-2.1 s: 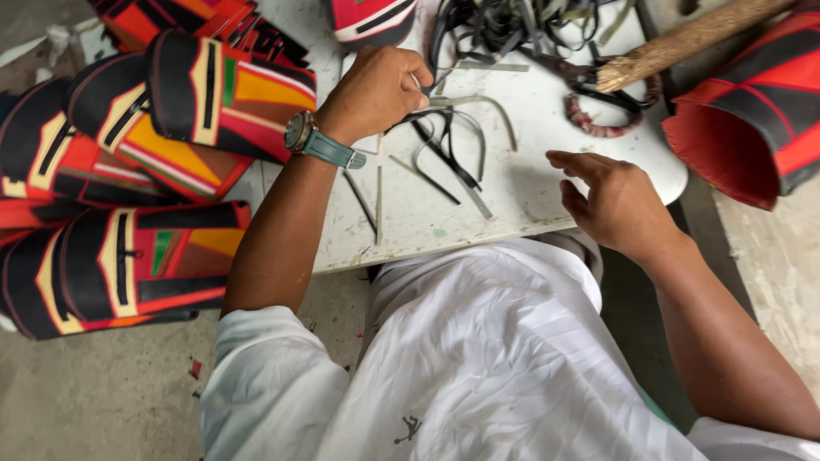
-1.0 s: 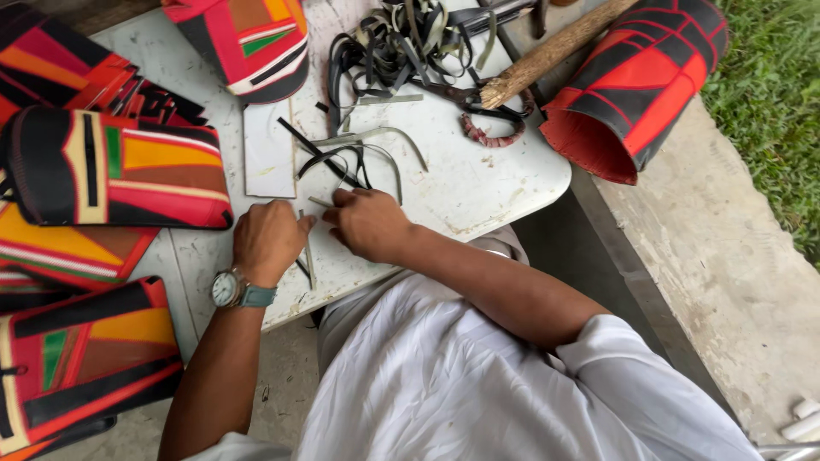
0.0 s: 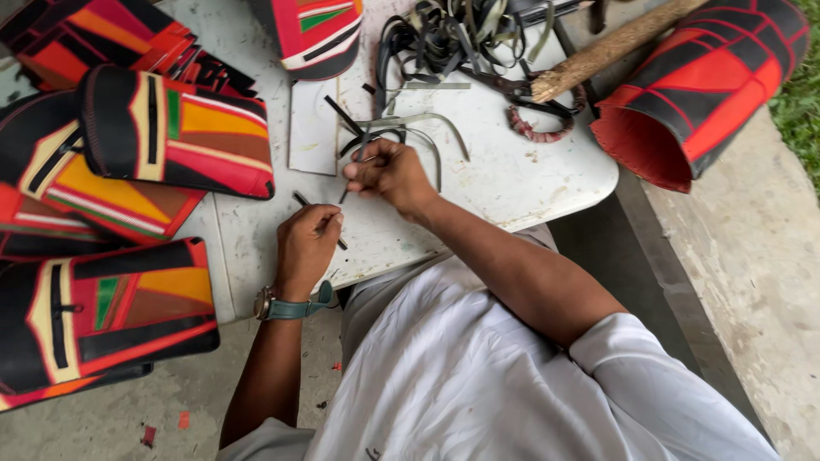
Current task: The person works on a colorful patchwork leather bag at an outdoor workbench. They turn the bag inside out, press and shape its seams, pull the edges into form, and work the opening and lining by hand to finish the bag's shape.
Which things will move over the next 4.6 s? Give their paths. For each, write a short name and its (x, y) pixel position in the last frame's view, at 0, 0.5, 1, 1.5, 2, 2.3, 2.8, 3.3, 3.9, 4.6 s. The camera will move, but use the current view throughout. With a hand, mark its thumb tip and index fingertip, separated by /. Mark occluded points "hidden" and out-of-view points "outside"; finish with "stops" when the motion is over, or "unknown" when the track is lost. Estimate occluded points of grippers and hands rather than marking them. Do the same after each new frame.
red and black patchwork leather bag: (698, 90) (698, 90) (698, 90) (756, 105) (781, 125) (785, 125) (749, 151) (743, 140) (730, 145) (724, 141)
short thin black leather strip: (355, 169) (487, 200) (610, 219) (637, 220) hidden hidden hidden hidden hidden hidden
left hand: (339, 215)/(335, 209) (375, 162)/(367, 145) (605, 125)/(623, 57) (708, 87)/(718, 81) (731, 155)/(732, 152) (689, 140)/(718, 113) (641, 135)/(650, 134) (657, 125)/(686, 100) (650, 122)/(663, 114) (638, 121)/(664, 113)
right hand: (355, 174)/(360, 163) (473, 218)/(462, 202) (578, 246)/(576, 223) (590, 232)/(594, 225) (603, 205)/(605, 202) (629, 178)/(632, 173) (658, 159)/(672, 144) (651, 131)/(670, 115) (676, 141)/(685, 129) (670, 144)/(697, 118)

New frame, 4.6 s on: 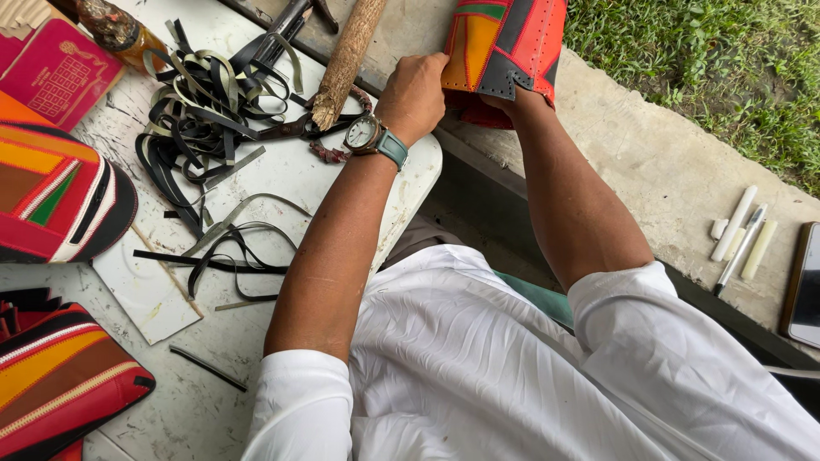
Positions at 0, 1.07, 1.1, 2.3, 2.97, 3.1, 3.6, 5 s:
red and black patchwork leather bag: (505, 51) (495, 58) (494, 58) (489, 32) (486, 22) (488, 24) (481, 21) (491, 27)
left hand: (429, 84)/(444, 64) (422, 89)/(432, 63) (421, 89)/(430, 62) (429, 97)/(432, 99) (435, 99)/(440, 85) (437, 99)/(442, 85) (434, 100)/(437, 90) (452, 106)/(436, 86)
right hand: (471, 76)/(475, 43) (463, 74)/(460, 51) (460, 71)/(457, 49) (462, 115)/(458, 87) (452, 109)/(449, 83) (449, 105)/(446, 85) (443, 103)/(435, 82) (467, 101)/(466, 78)

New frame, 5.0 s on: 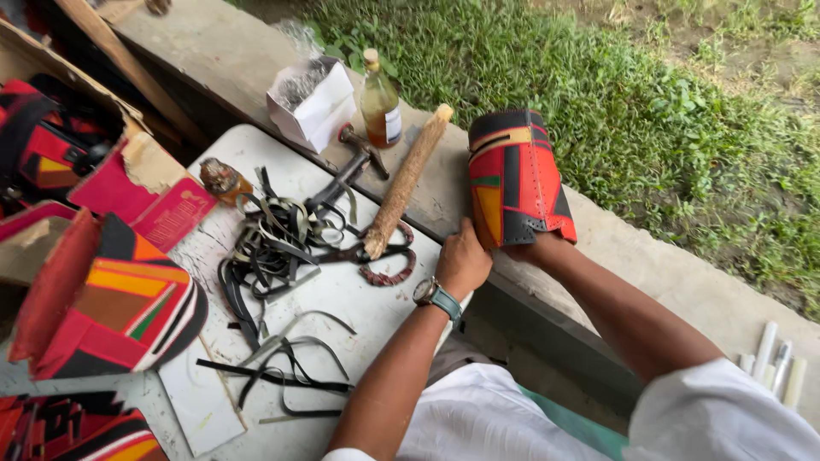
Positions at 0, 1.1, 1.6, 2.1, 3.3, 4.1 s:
red and black patchwork leather bag: (515, 179) (516, 180) (517, 182) (529, 189) (536, 290) (512, 289)
short thin black leather strip: hidden hidden hidden (511, 216) (533, 262) (484, 256)
left hand: (484, 246)/(470, 229) (490, 250)/(470, 231) (484, 247)/(471, 229) (486, 215)/(479, 228) (479, 260)/(456, 291) (484, 307)/(462, 328)
right hand: (495, 234)/(494, 213) (507, 257)/(500, 245) (490, 248)/(481, 223) (583, 250)/(614, 210) (580, 202)/(570, 211) (527, 220)/(512, 229)

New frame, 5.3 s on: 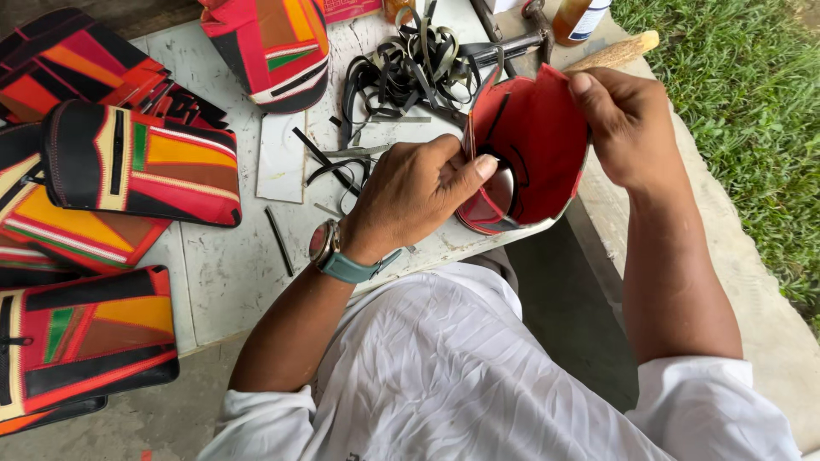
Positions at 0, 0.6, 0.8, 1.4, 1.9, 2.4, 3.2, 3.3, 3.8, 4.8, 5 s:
red and black patchwork leather bag: (525, 151) (534, 147) (530, 166) (476, 188) (463, 182) (459, 175) (487, 169) (493, 165) (494, 169) (499, 139) (505, 140)
short thin black leather strip: (496, 122) (497, 115) (494, 129) hidden hidden hidden hidden hidden hidden (531, 118) (533, 118)
short black leather strip with pale backing: (328, 211) (328, 211) (328, 211) (328, 211) (328, 211) (321, 185) (404, 132) (372, 98) (386, 102) outside (691, 72)
small tangle of long leather strips: (340, 166) (340, 166) (340, 166) (340, 166) (340, 166) (340, 166) (340, 166) (340, 166) (361, 177) (321, 182) (321, 182)
left hand: (493, 164)/(458, 175) (501, 181)/(473, 176) (390, 148)/(381, 157) (292, 152)/(288, 152) (311, 221)/(319, 214) (314, 210)/(313, 205) (382, 157)/(380, 144) (343, 134)/(344, 132) (327, 165)/(331, 168) (465, 114)/(460, 49) (493, 112)/(504, 54)
right hand: (581, 80)/(562, 100) (575, 75)/(565, 99) (575, 112)/(556, 92) (493, 163)/(451, 152) (492, 139)/(438, 126) (459, 139)/(437, 110) (421, 153)/(407, 133) (423, 140)/(422, 129) (430, 117)/(425, 98) outside (707, 60)/(699, 61)

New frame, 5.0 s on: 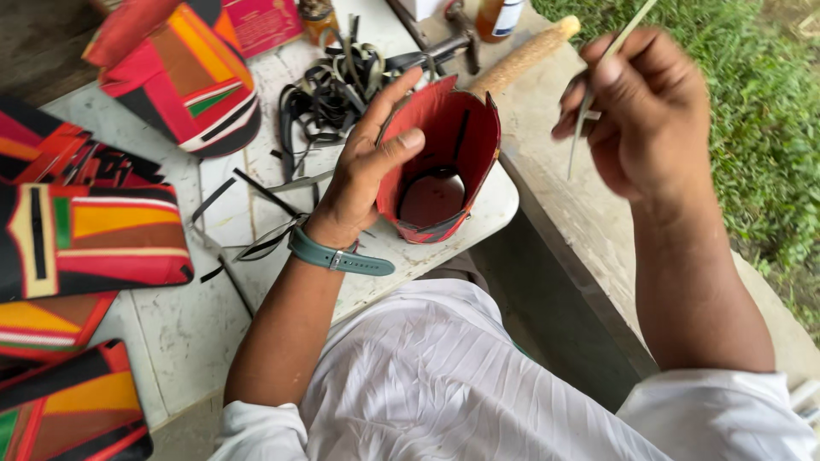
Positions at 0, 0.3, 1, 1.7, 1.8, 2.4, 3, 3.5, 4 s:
red and black patchwork leather bag: (438, 160) (508, 173) (504, 144) (487, 152) (481, 148) (461, 135) stops
short thin black leather strip: (460, 136) (518, 130) hidden hidden hidden hidden hidden hidden hidden
short black leather strip with pale backing: (596, 74) (602, 141) (608, 144) (580, 206) (573, 204) (543, 190) (533, 179) stops
left hand: (417, 139)/(421, 76) (498, 148)/(506, 86) (593, 185)/(592, 106) (536, 232)/(563, 159) (531, 226)/(550, 155) (518, 193)/(534, 132) stops
right hand: (609, 60)/(602, 61) (605, 145)/(604, 148) (605, 147)/(603, 150) (591, 186)/(583, 182) (585, 187)/(581, 179) (552, 182)/(548, 181) (541, 168)/(538, 168) stops

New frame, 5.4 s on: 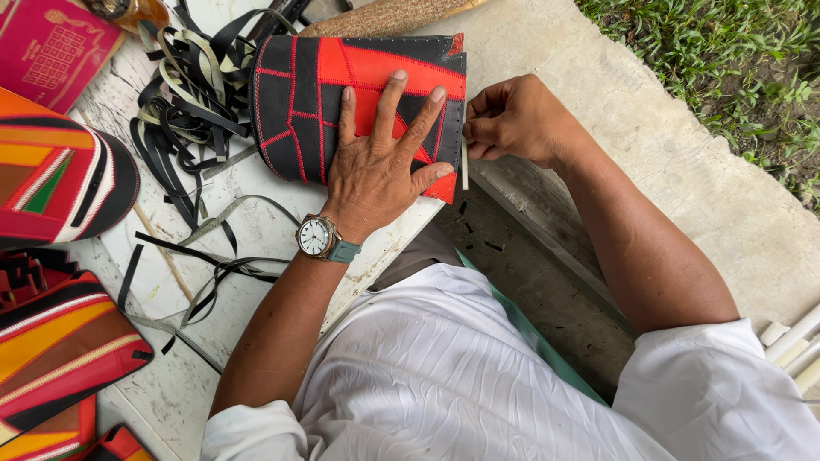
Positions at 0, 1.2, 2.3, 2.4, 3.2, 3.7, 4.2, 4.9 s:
left hand: (450, 174)/(440, 93) (449, 168)/(443, 100) (450, 168)/(444, 102) (450, 168)/(445, 102) (451, 162)/(442, 98) (444, 213)/(453, 142) stops
right hand: (468, 129)/(466, 129) (473, 123)/(467, 86) (470, 135)/(468, 116) (471, 135)/(468, 115) (465, 162)/(463, 138) (464, 179)/(464, 154) (459, 178)/(457, 162) (462, 181)/(459, 161)

